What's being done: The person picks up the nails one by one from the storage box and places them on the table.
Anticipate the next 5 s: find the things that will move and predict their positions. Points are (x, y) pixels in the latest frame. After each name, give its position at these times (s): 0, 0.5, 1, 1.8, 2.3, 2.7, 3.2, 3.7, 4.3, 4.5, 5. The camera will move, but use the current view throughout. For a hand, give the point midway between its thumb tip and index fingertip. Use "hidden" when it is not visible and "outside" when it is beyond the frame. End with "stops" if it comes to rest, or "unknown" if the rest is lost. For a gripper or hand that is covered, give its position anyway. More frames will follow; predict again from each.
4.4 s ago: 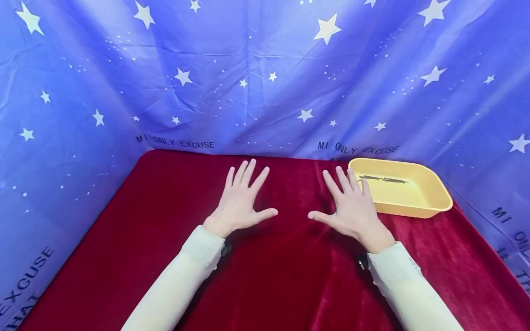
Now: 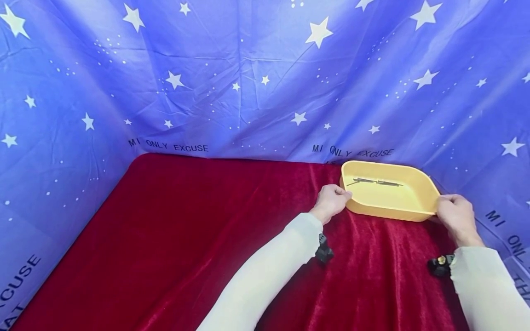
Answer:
yellow plastic storage box: (390, 190) (386, 190) (378, 188) (367, 187) (361, 187) (354, 186) (348, 185) (345, 184) (341, 184) stops
left hand: (357, 197) (350, 195) (343, 194) (332, 191) (324, 190) (319, 189) (312, 188) (309, 188) (305, 189) stops

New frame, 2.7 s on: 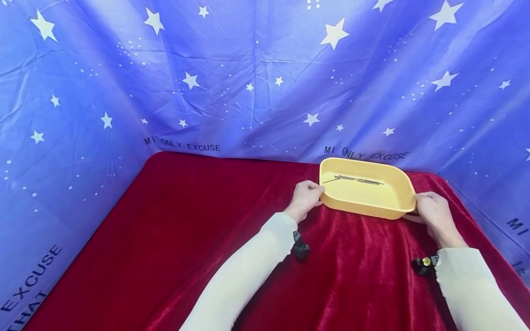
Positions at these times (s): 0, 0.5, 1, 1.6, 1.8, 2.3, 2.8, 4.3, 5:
yellow plastic storage box: (367, 188) (361, 187) (357, 186) (353, 187) (352, 187) (350, 187) (348, 187) (339, 186) (333, 186)
left hand: (330, 190) (324, 189) (321, 190) (316, 190) (315, 190) (314, 191) (312, 191) (303, 189) (296, 189)
right hand: (420, 197) (413, 197) (409, 195) (405, 195) (404, 195) (402, 195) (401, 196) (392, 196) (386, 196)

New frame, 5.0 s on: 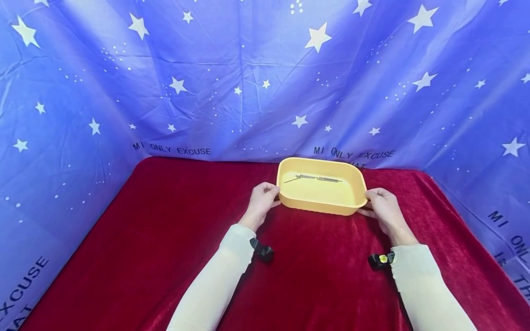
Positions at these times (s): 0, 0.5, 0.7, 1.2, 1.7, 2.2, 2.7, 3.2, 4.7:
yellow plastic storage box: (322, 186) (319, 186) (317, 186) (313, 186) (309, 186) (301, 184) (296, 183) (293, 183) (284, 184)
left hand: (286, 190) (283, 191) (282, 191) (278, 192) (275, 192) (267, 190) (262, 190) (258, 190) (249, 192)
right hand: (373, 194) (369, 194) (368, 194) (364, 193) (360, 193) (352, 190) (346, 189) (342, 189) (334, 190)

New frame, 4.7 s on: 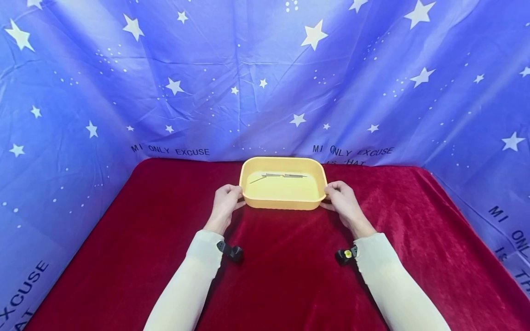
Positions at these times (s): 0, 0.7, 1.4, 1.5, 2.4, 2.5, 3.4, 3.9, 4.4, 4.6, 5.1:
right hand: (333, 189) (329, 190) (329, 190) (328, 190) (326, 190) (326, 190) (327, 190) (326, 190) (332, 183) (332, 179) (321, 168)

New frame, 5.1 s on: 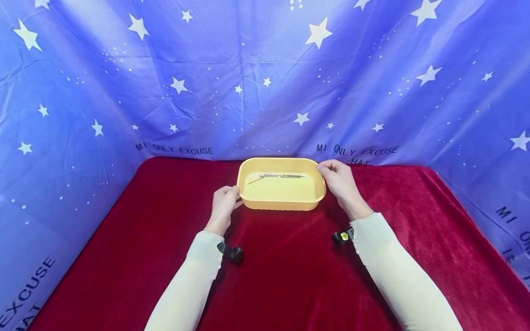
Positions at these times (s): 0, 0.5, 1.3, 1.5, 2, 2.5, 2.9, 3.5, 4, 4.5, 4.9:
right hand: (324, 167) (304, 170) (301, 167) (299, 165) (293, 170) (292, 171) (292, 171) (292, 173) (291, 173) (286, 170) (292, 169)

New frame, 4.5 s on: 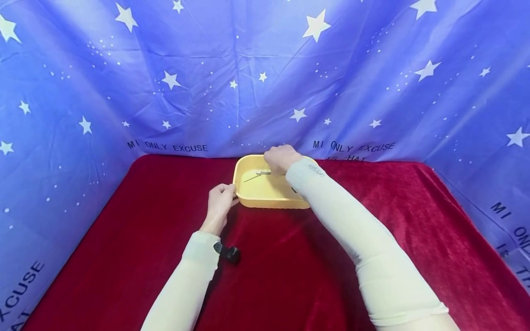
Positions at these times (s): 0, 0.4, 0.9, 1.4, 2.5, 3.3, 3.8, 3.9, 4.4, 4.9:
thin metal nail: hidden hidden (290, 164) (306, 164) (339, 172) (342, 179) stops
right hand: (283, 167) (289, 166) (302, 165) (316, 165) (350, 174) (353, 180) (353, 180) (353, 180) (347, 169) (323, 160)

